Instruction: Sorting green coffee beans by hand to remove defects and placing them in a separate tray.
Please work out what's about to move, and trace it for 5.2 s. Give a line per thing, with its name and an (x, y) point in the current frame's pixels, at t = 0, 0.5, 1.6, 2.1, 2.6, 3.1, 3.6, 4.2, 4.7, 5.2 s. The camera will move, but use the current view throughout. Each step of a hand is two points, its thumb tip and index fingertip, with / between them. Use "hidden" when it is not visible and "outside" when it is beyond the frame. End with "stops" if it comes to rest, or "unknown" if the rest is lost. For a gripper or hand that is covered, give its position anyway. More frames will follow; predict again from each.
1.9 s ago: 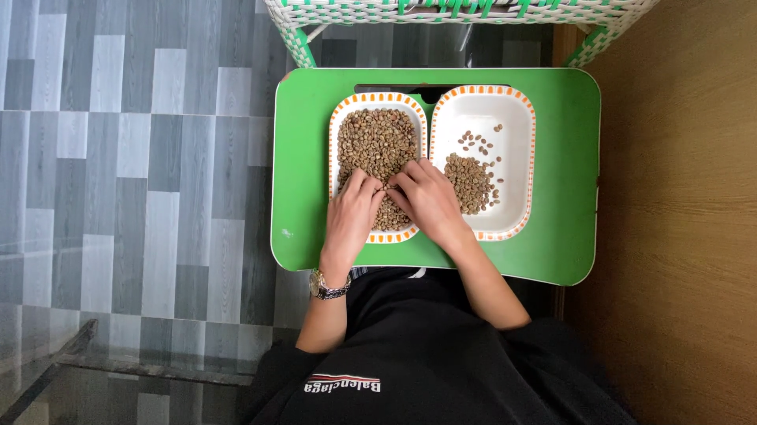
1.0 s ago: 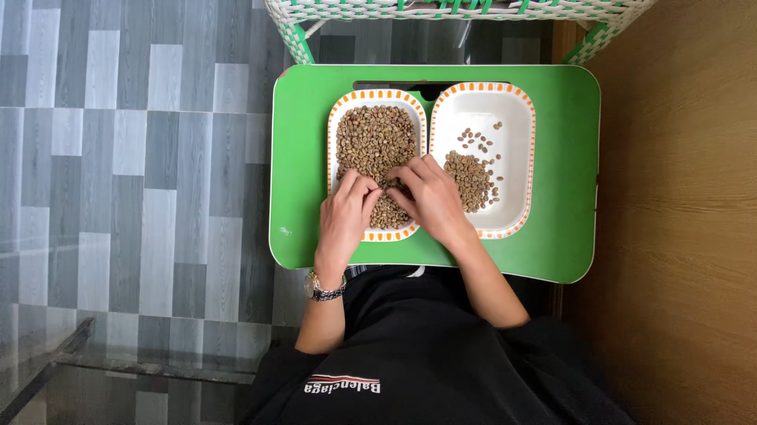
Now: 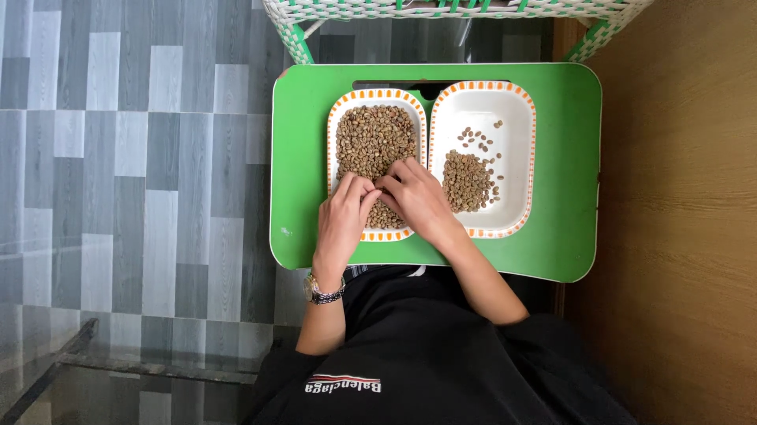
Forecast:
green coffee bean: hidden (383, 188) (480, 188) hidden hidden hidden hidden hidden hidden hidden
green coffee bean: hidden hidden hidden hidden hidden (390, 192) (414, 185) (471, 180) hidden hidden
left hand: (380, 193)/(371, 195) (380, 193)/(373, 194) (461, 206)/(465, 204) (387, 196)/(375, 190) (384, 195)/(382, 193) (385, 197)/(379, 198) (388, 194)/(388, 195) (431, 203)/(427, 199) (444, 200)/(435, 201) (381, 200)/(375, 191)
right hand: (382, 194)/(383, 189) (387, 189)/(388, 188) (481, 186)/(482, 187) (405, 201)/(410, 191) (394, 196)/(396, 189) (394, 195)/(396, 189) (418, 188)/(419, 186) (470, 181)/(474, 175) (467, 181)/(468, 179) (393, 200)/(395, 186)

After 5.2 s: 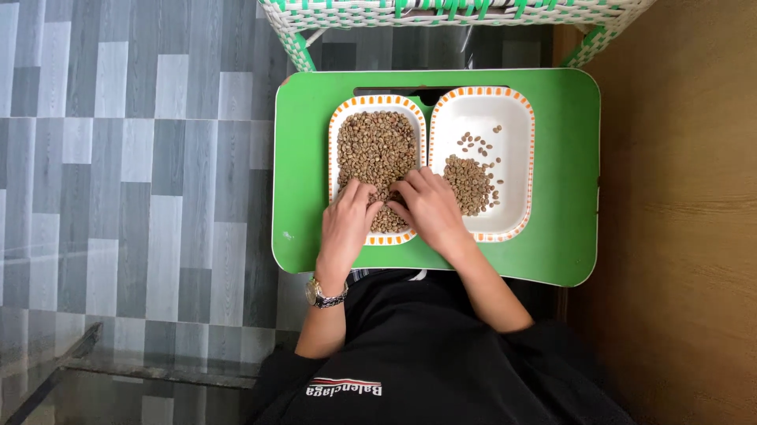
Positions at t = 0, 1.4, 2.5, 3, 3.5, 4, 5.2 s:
green coffee bean: hidden hidden (382, 192) (381, 192) (395, 191) (465, 191) hidden
left hand: (380, 202)/(375, 193) (382, 200)/(379, 201) (379, 199)/(376, 201) (379, 199)/(377, 198) (382, 198)/(386, 197) (416, 202)/(414, 200) (383, 187)/(381, 185)
right hand: (393, 202)/(394, 189) (390, 193)/(394, 194) (388, 193)/(384, 192) (387, 192)/(384, 195) (401, 193)/(397, 194) (469, 191)/(473, 190) (442, 200)/(445, 201)

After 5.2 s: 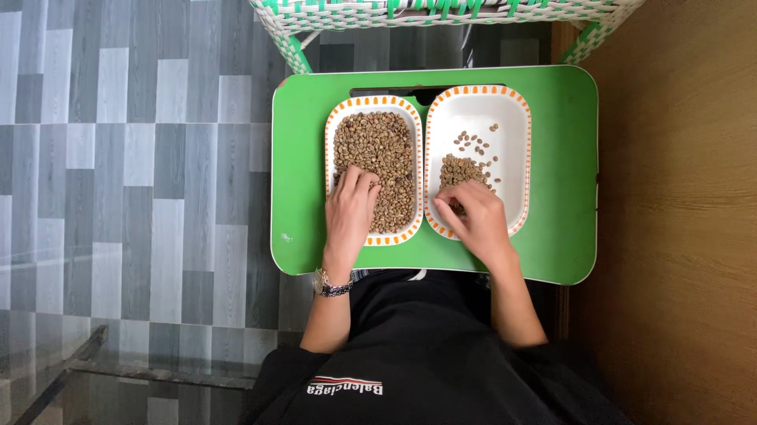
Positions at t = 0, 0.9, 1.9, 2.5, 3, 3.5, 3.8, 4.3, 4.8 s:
left hand: (378, 187)/(377, 185) (378, 197)/(376, 196) (392, 196)/(392, 199) (456, 208)/(446, 209) (385, 177)/(377, 163) (384, 183)/(384, 180) (383, 191)/(383, 187) (376, 193)/(378, 188) (374, 194)/(378, 189)
right hand: (436, 199)/(439, 200) (385, 188)/(385, 181) (430, 188)/(435, 186) (466, 183)/(473, 186) (439, 189)/(444, 187) (408, 190)/(413, 181) (388, 188)/(384, 165) (388, 190)/(383, 184) (391, 192)/(390, 180)

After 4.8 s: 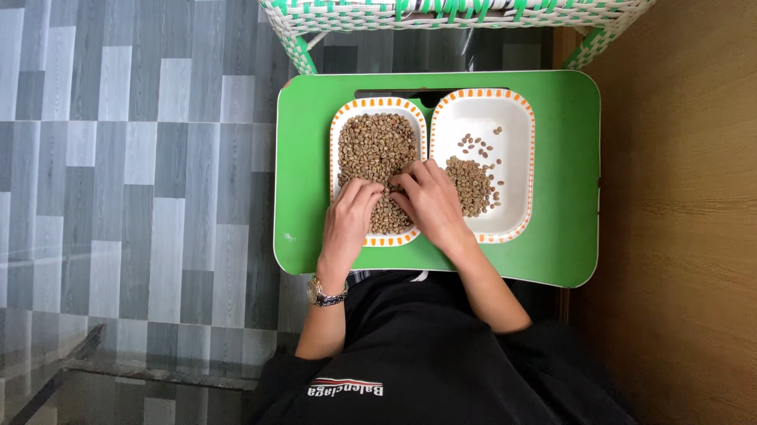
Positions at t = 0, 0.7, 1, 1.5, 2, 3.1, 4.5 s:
green coffee bean: hidden (400, 195) (439, 198) (472, 195) hidden hidden hidden
left hand: (380, 196)/(383, 191) (388, 199)/(386, 198) (414, 206)/(406, 209) (459, 214)/(450, 213) (397, 188)/(397, 190) (378, 194)/(381, 192) (440, 209)/(437, 211)
right hand: (396, 194)/(396, 182) (401, 195)/(407, 193) (438, 200)/(445, 196) (471, 193)/(480, 198) (422, 196)/(429, 189) (392, 190)/(393, 187) (456, 192)/(459, 191)

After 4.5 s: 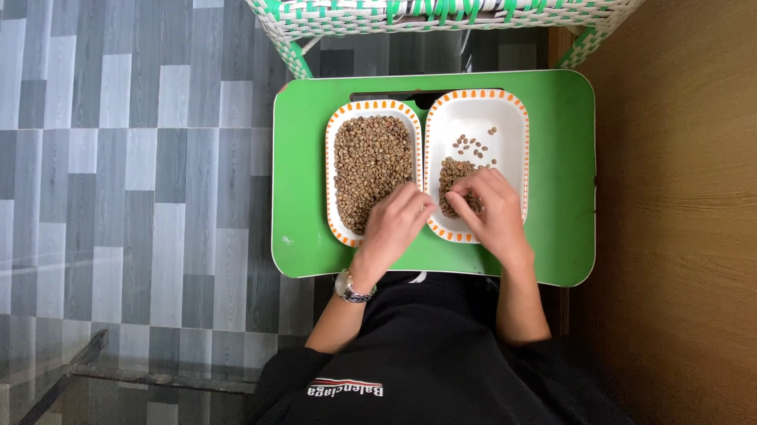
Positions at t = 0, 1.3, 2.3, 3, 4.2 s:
left hand: (433, 207)/(430, 210) (372, 196)/(370, 196) (373, 199)/(370, 198) (382, 199)/(377, 205) (374, 200)/(368, 193)
right hand: (447, 190)/(451, 189) (387, 195)/(391, 190) (439, 194)/(443, 194) (457, 195)/(462, 194) (392, 203)/(396, 187)

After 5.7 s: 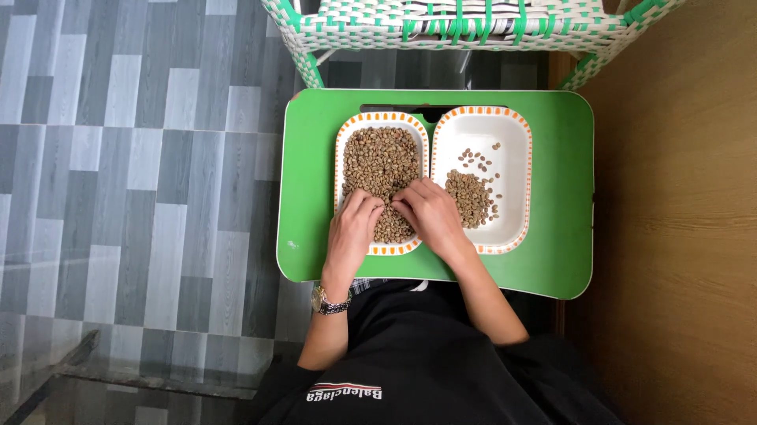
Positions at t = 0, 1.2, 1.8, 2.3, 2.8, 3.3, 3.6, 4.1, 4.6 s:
green coffee bean: (392, 203) (408, 201) (401, 200) (440, 201) (460, 202) (461, 205) (469, 202) hidden hidden
left hand: (381, 208)/(382, 209) (392, 212)/(390, 211) (390, 215)/(387, 214) (408, 218)/(407, 214) (409, 219)/(416, 214) (412, 221)/(420, 216) (410, 221)/(418, 216) (424, 227)/(428, 223) (415, 214)/(411, 208)
right hand: (394, 203)/(398, 201) (410, 204)/(412, 201) (402, 204)/(401, 201) (438, 204)/(441, 203) (464, 206)/(460, 202) (462, 207)/(460, 204) (472, 204)/(469, 201) (424, 224)/(428, 219) (425, 217)/(426, 212)

